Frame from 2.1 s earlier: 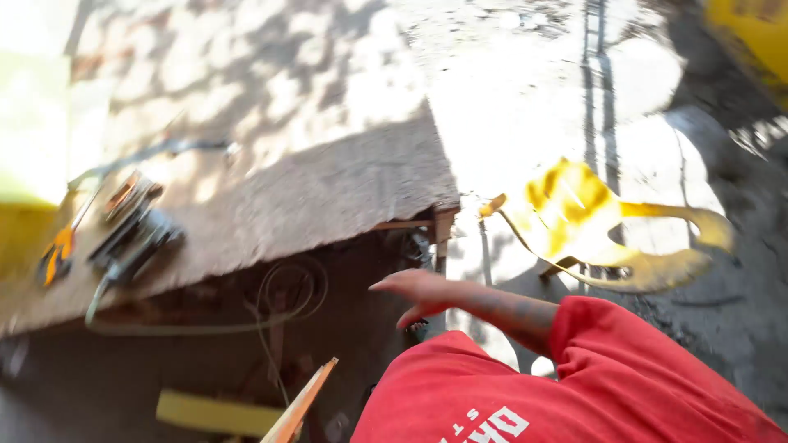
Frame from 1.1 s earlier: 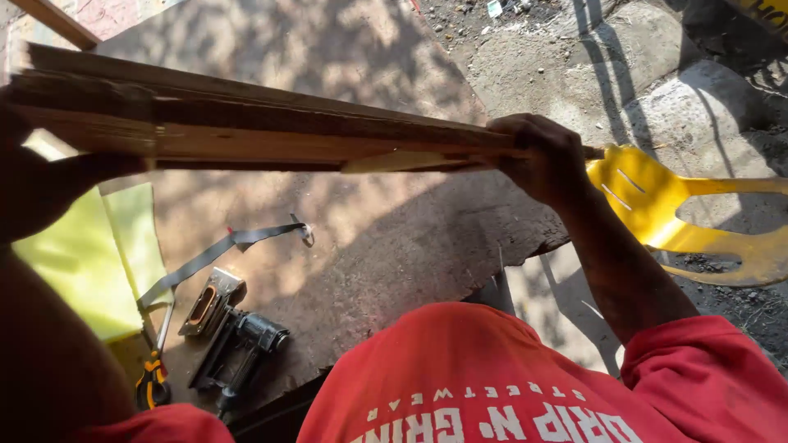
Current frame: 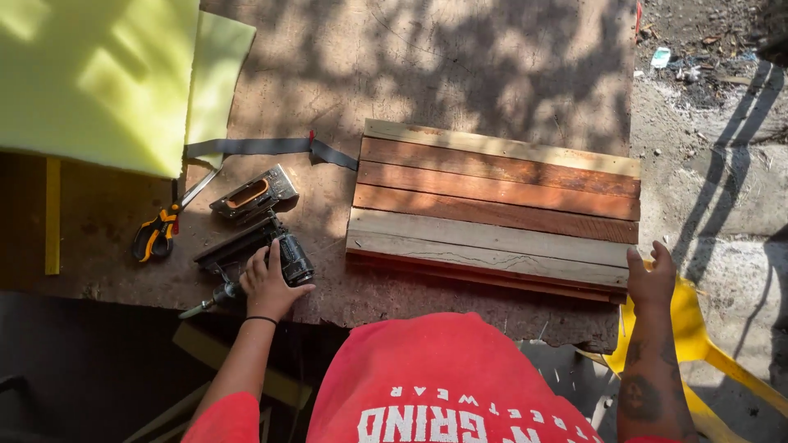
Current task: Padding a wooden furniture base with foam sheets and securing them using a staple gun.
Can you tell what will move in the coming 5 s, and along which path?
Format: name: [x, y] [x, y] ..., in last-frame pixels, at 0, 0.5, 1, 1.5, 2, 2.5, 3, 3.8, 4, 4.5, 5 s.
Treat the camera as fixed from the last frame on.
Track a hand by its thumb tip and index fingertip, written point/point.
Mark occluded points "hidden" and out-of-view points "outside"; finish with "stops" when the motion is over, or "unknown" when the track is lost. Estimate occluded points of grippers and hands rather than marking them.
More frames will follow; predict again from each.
slatted wooden panels: [495, 209] [323, 153] stops
large yellow foam sheet: [92, 80] [92, 80] [103, 116] [42, 64] [446, 83] [424, 151] [457, 173] [482, 203] [485, 200] [459, 169] [461, 173]
black pneumatic staple gun: [256, 258] [226, 251] [218, 244] stops
left hand: [315, 288]/[276, 240] [289, 252]/[266, 241] [156, 180]/[138, 193] [39, 87]/outside [434, 245]/[432, 212] [397, 253]/[408, 244] [325, 228]/[344, 228] [329, 220]/[351, 205] [331, 223]/[338, 196] [334, 221]/[319, 192] [340, 211]/[310, 202]
right hand: [634, 248]/[653, 242] [622, 223]/[622, 237] [600, 231]/[613, 234] [573, 263]/[578, 259] [548, 216]/[576, 192] [502, 239]/[499, 232] [542, 251]/[578, 212] [608, 285]/[605, 287] [616, 269]/[626, 262] [583, 213]/[609, 206] [568, 227]/[595, 218]

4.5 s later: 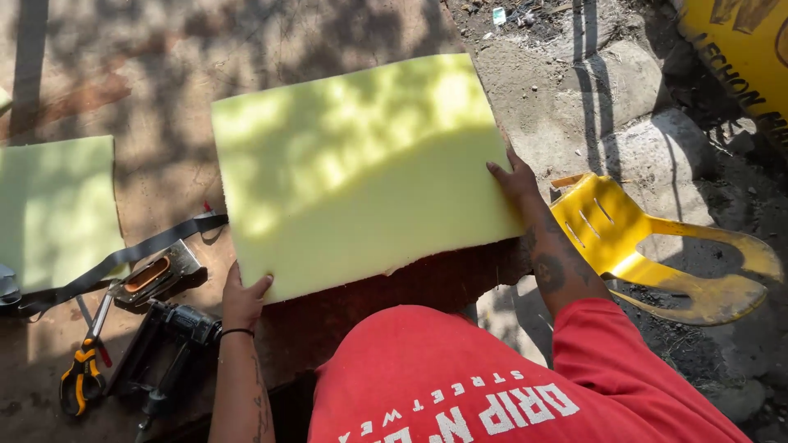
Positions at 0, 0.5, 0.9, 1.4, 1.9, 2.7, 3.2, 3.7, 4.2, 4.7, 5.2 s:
large yellow foam sheet: [363, 175] [367, 177] [393, 176] [398, 166] [379, 173] stops
hacksaw blade: [94, 330] [94, 330] [94, 330] [94, 330] [97, 301] outside [180, 331] [192, 246] [251, 245] [258, 249] [324, 224]
left hand: [272, 274]/[247, 254] [272, 262]/[243, 268] [284, 276]/[257, 270] [293, 257]/[273, 266] [116, 304]/[104, 312] outside/[10, 280] [159, 370]/[172, 357] [183, 260]/[154, 231] [273, 272]/[257, 221] stops
right hand: [485, 162]/[504, 147] [477, 179]/[497, 162] [499, 182]/[509, 182] [367, 266]/[371, 229] [371, 263]/[375, 224] [374, 259]/[377, 222] [337, 256]/[332, 234] [304, 226]/[289, 223] [297, 233]/[284, 239] [282, 240]/[266, 248] [350, 217]/[338, 226]

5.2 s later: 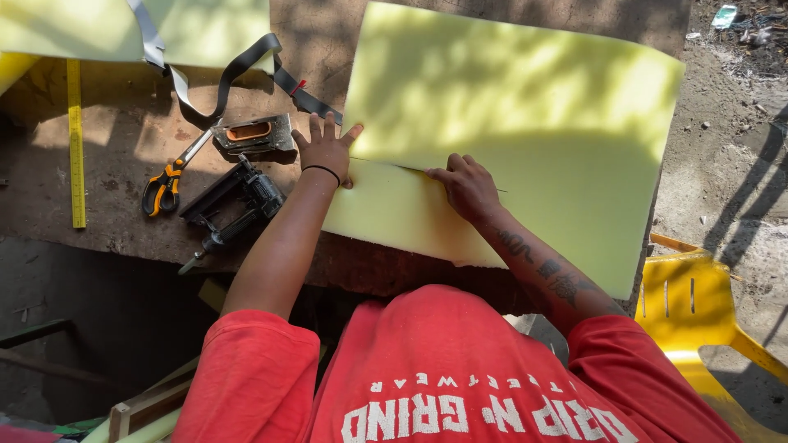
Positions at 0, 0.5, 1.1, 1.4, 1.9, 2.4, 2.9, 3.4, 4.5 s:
hacksaw blade: [421, 172] [494, 186] [625, 211] [702, 227] [775, 269] [554, 165] [279, 139] [333, 150] [582, 198]
left hand: [349, 186]/[358, 128] [346, 185]/[356, 128] [338, 167]/[351, 127] [332, 170]/[344, 126] [439, 179]/[444, 148] [514, 226]/[512, 228] [355, 180]/[355, 181] [340, 179]/[340, 134] [346, 191]/[357, 129]
right hand: [446, 175]/[429, 177] [506, 187]/[493, 189] [630, 215]/[617, 214] [711, 233]/[685, 228] [774, 261]/[750, 267] [536, 239]/[595, 217] [390, 203]/[382, 190] [385, 167]/[373, 162] [597, 210]/[584, 208]

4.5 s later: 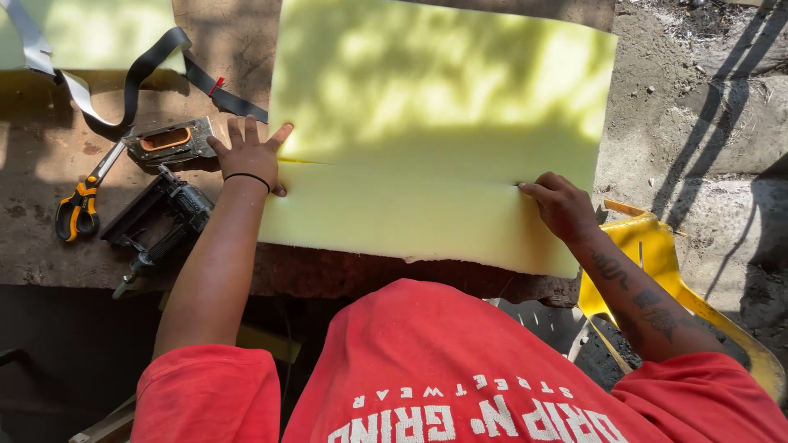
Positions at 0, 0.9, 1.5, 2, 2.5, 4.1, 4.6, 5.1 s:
large yellow foam sheet: [437, 135] [437, 135] [450, 104] [625, 20] [409, 94] outside [447, 25] [447, 25]
yellow foam strip: hidden hidden [418, 233] [277, 278] hidden [65, 167] [422, 178] [424, 170]
hacksaw blade: [517, 186] [673, 118] [677, 65] outside [644, 97] [494, 15] [615, 135] [598, 112]
left hand: [284, 195]/[288, 129] [529, 242]/[520, 187] [535, 261]/[515, 222] [297, 282]/[208, 263] outside outside [351, 215]/[349, 210] [296, 163]/[271, 161]
right hand: [537, 193]/[525, 191] [645, 176]/[653, 171] [584, 125]/[593, 131] [704, 79]/[680, 62] [560, 158]/[552, 134] [498, 68]/[469, 77] [562, 185]/[570, 188] [570, 164]/[579, 167]

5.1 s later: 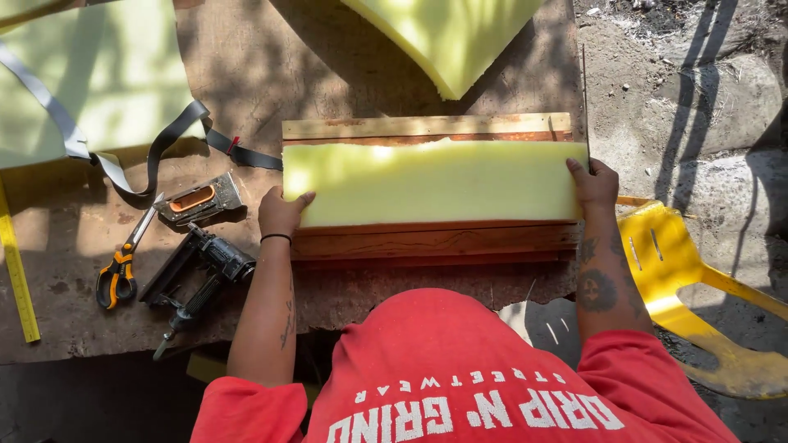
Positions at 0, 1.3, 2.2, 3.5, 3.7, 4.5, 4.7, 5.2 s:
yellow foam strip: [433, 182] [399, 184] [405, 166] [430, 157] [429, 156] [456, 178] [500, 181] [533, 198]
hacksaw blade: [586, 105] [328, 109] [308, 128] [325, 117] [325, 117] [626, 156] [627, 167] [618, 179]
black pneumatic staple gun: [197, 273] [197, 273] [211, 225] [236, 150] [260, 151] [308, 148] [454, 146] [593, 149]
left hand: [315, 193]/[290, 196] [305, 185]/[286, 177] [214, 240]/[198, 249] [243, 166]/[226, 180] [266, 165]/[247, 176] [313, 172]/[301, 184] [445, 169]/[430, 176] [581, 159]/[572, 161]
right hand: [570, 156]/[579, 158] [341, 187]/[363, 186] [323, 192]/[353, 186] [335, 191]/[363, 186] [335, 191]/[364, 186] [548, 203]/[579, 211] [547, 201]/[565, 220] [555, 203]/[563, 224]

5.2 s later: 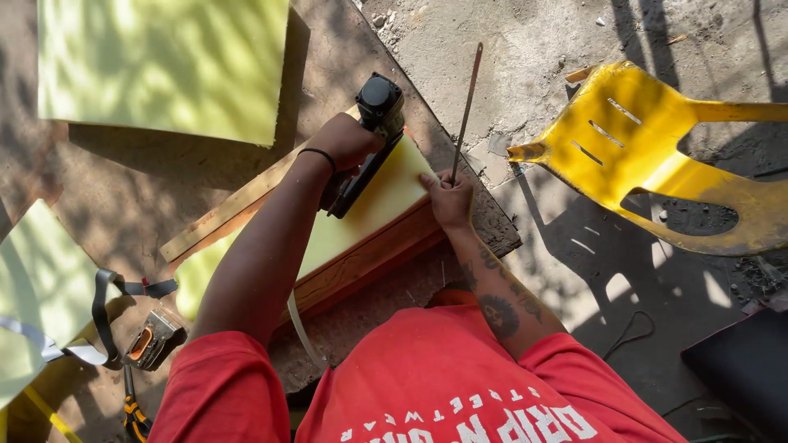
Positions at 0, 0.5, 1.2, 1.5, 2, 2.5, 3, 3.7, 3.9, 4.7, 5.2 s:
yellow foam strip: [326, 228] [343, 230] [311, 214] [304, 217] [318, 213] [305, 232] [281, 242] [305, 228] stops
hacksaw blade: [467, 113] [464, 105] [518, 125] [478, 118] [515, 127] [508, 98] [456, 75] hidden hidden [455, 123] [439, 132]
black pneumatic staple gun: [369, 135] [375, 134] [406, 182] [397, 178] [409, 187] [397, 207] [166, 407] [145, 418] stops
left hand: [374, 147]/[366, 154] [382, 144]/[373, 151] [417, 193]/[401, 199] [403, 194]/[391, 203] [419, 199]/[399, 207] [400, 218]/[387, 233] outside/[167, 406] [177, 410]/[150, 408] [171, 422]/[145, 427] [380, 258]/[365, 236] [398, 245]/[393, 206]
right hand: [422, 174]/[440, 190] [418, 176]/[440, 187] [437, 183]/[460, 195] [429, 186]/[442, 195] [440, 185]/[460, 199] [445, 170]/[462, 186] [434, 160]/[456, 170] unknown

